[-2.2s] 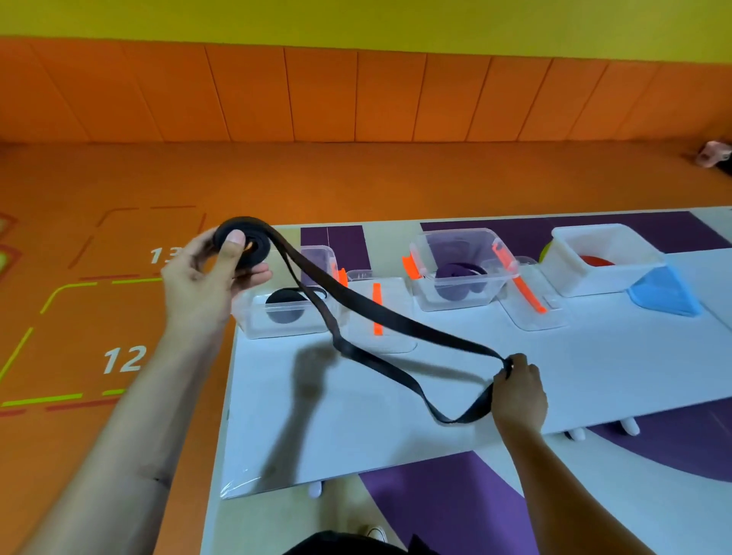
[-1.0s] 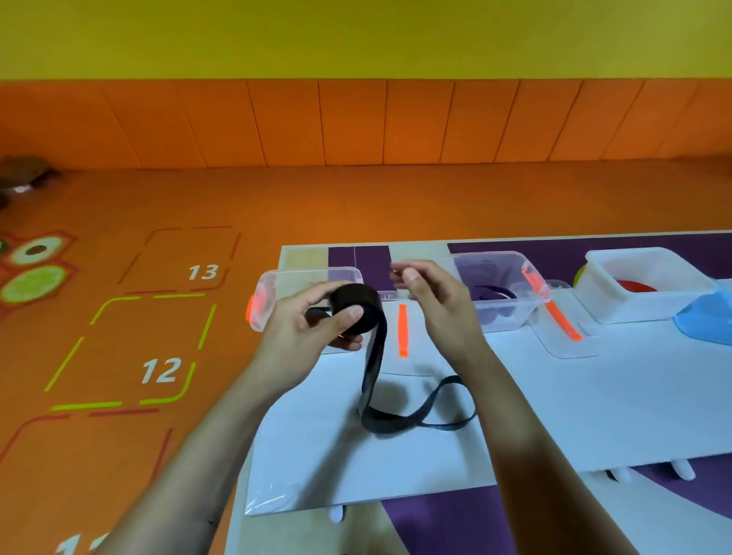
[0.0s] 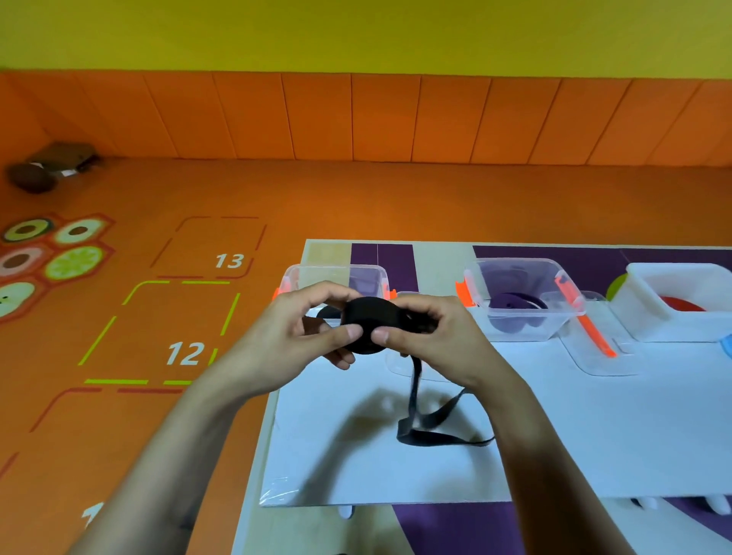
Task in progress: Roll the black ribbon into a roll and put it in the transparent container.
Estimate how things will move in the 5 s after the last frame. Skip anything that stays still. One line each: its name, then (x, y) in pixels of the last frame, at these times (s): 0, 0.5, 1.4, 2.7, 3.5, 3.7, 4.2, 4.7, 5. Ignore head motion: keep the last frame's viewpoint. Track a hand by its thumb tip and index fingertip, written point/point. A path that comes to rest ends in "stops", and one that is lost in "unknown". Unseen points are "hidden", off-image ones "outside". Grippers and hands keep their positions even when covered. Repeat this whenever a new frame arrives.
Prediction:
black ribbon: (371, 324) (364, 316) (360, 325) (377, 316) (372, 328) (381, 314) (371, 320) (376, 297) (367, 297)
left hand: (354, 328)/(359, 305) (352, 322)/(352, 298) (357, 322)/(358, 291) (361, 312)/(360, 296) (362, 323)/(363, 309) (363, 320)/(362, 298) (360, 325)/(352, 299) (362, 294)/(361, 283) (348, 310)/(345, 294)
right hand: (374, 335)/(374, 323) (368, 325)/(370, 319) (368, 325)/(367, 314) (392, 323)/(386, 314) (377, 328)/(377, 309) (393, 318)/(385, 299) (378, 327)/(381, 318) (394, 313)/(386, 302) (385, 297)/(384, 287)

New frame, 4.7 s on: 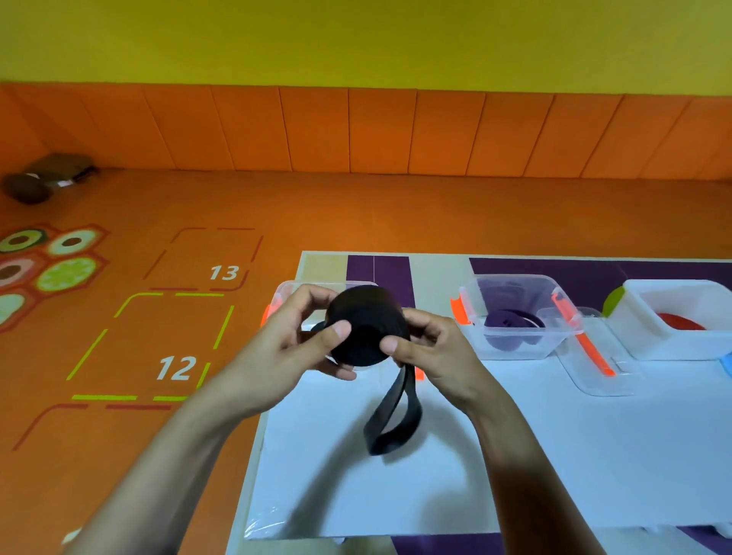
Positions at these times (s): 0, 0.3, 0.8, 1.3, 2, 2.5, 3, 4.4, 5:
black ribbon: (364, 326) (355, 324) (353, 346) (350, 331) (349, 345) (343, 375) (357, 365) (327, 315) (330, 325)
left hand: (348, 324)/(349, 312) (335, 338)/(332, 321) (341, 344)/(339, 329) (332, 344)/(329, 326) (328, 341)/(331, 329) (349, 360)/(348, 339) (350, 361)/(344, 360) (313, 316)/(308, 312) (324, 324)/(323, 324)
right hand: (383, 342)/(375, 330) (374, 325)/(373, 314) (361, 346)/(367, 327) (365, 326)/(359, 325) (367, 349)/(364, 342) (359, 369)/(364, 367) (386, 349)/(384, 332) (335, 314)/(343, 310) (334, 319)/(348, 309)

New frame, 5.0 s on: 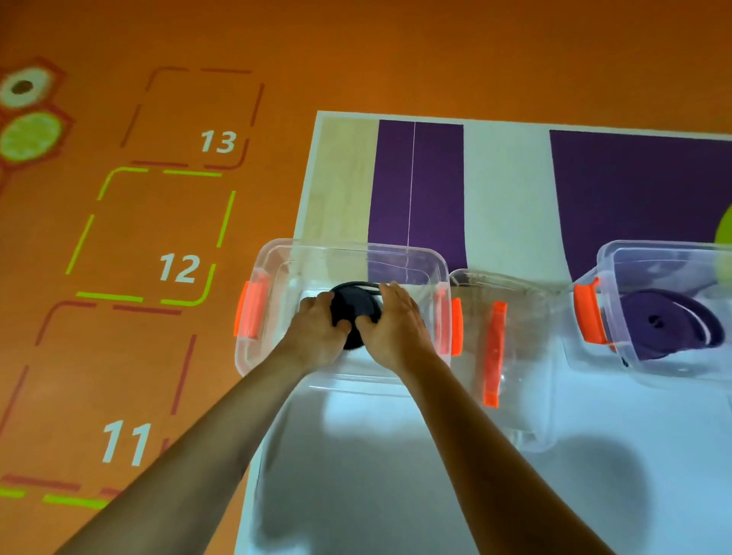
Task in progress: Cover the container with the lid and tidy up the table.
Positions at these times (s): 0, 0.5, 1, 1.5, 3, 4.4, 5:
clear lid with orange handle: (495, 355) (495, 355) (495, 355) (495, 355) (413, 440) (352, 307) (350, 309)
left hand: (342, 324)/(341, 310) (355, 413)/(359, 379) (384, 522)/(388, 492) (441, 552)/(454, 519) (285, 518)/(295, 493) (262, 325)/(220, 304) (287, 351)/(265, 311)
right hand: (360, 314)/(383, 285) (436, 391)/(435, 366) (480, 476)/(502, 425) outside/(471, 511) (521, 472)/(523, 450) (433, 337)/(455, 309) (437, 358)/(461, 304)

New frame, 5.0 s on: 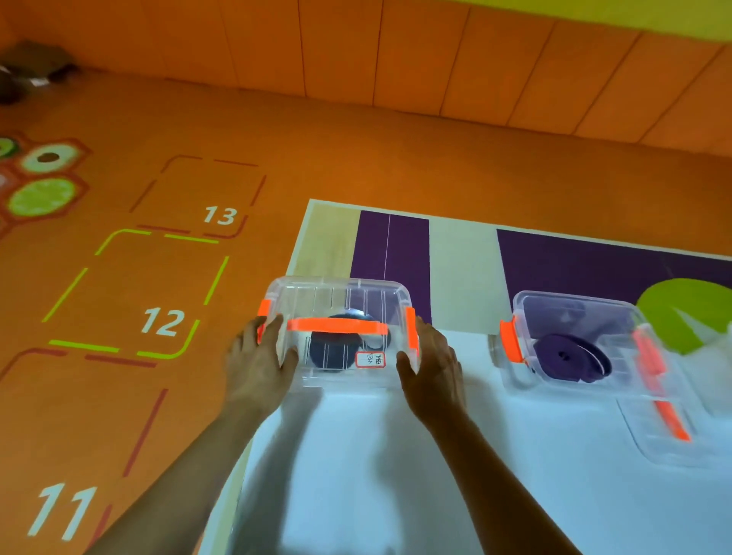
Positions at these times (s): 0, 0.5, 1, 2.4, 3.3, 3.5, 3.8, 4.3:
clear lid with orange handle: (669, 417) (669, 417) (669, 417) outside (598, 353) (586, 341) (577, 342) (579, 341)
left hand: (290, 351)/(276, 321) (419, 402)/(417, 375) (579, 445)/(582, 408) (620, 437)/(598, 400) (553, 369)/(535, 351) (540, 356)/(522, 340) (534, 353)/(510, 333) (535, 355)/(516, 335)
right hand: (402, 358)/(418, 320) (498, 412)/(511, 371) (635, 454)/(632, 420) outside (677, 355)/(685, 341) (664, 338)/(655, 328) (651, 351)/(656, 327) (657, 347)/(660, 342)

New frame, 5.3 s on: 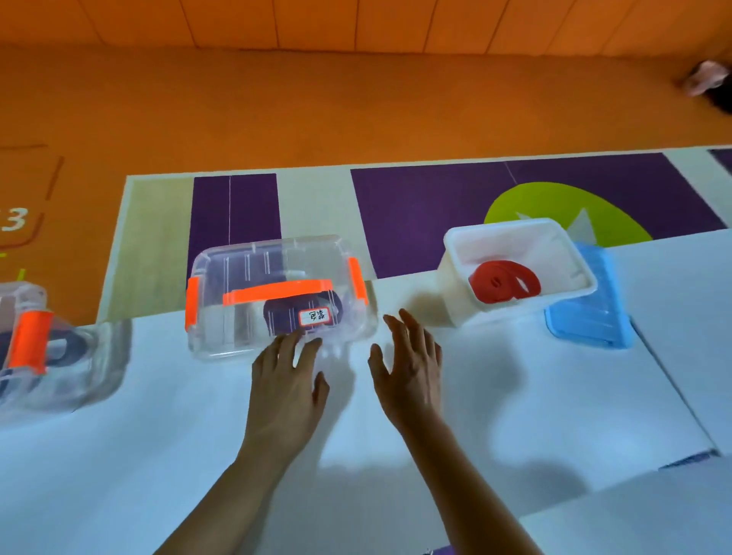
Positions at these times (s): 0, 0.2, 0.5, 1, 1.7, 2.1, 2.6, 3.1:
blue lid with orange handle: (592, 303) (592, 303) (592, 303) (592, 303) (592, 303) (625, 280) (526, 262) (494, 264)
left hand: (313, 382)/(312, 346) (383, 411)/(382, 376) (505, 462)/(510, 428) (619, 408)/(599, 388) (602, 354)/(609, 342) (676, 284)/(668, 281) (514, 273)/(499, 267) (475, 273)/(464, 270)
right hand: (380, 350)/(389, 323) (441, 380)/(444, 351) (546, 425)/(546, 394) (652, 415)/(651, 389) (658, 391)/(650, 369) (683, 336)/(683, 313) (633, 262)/(623, 252) (589, 262)/(583, 253)

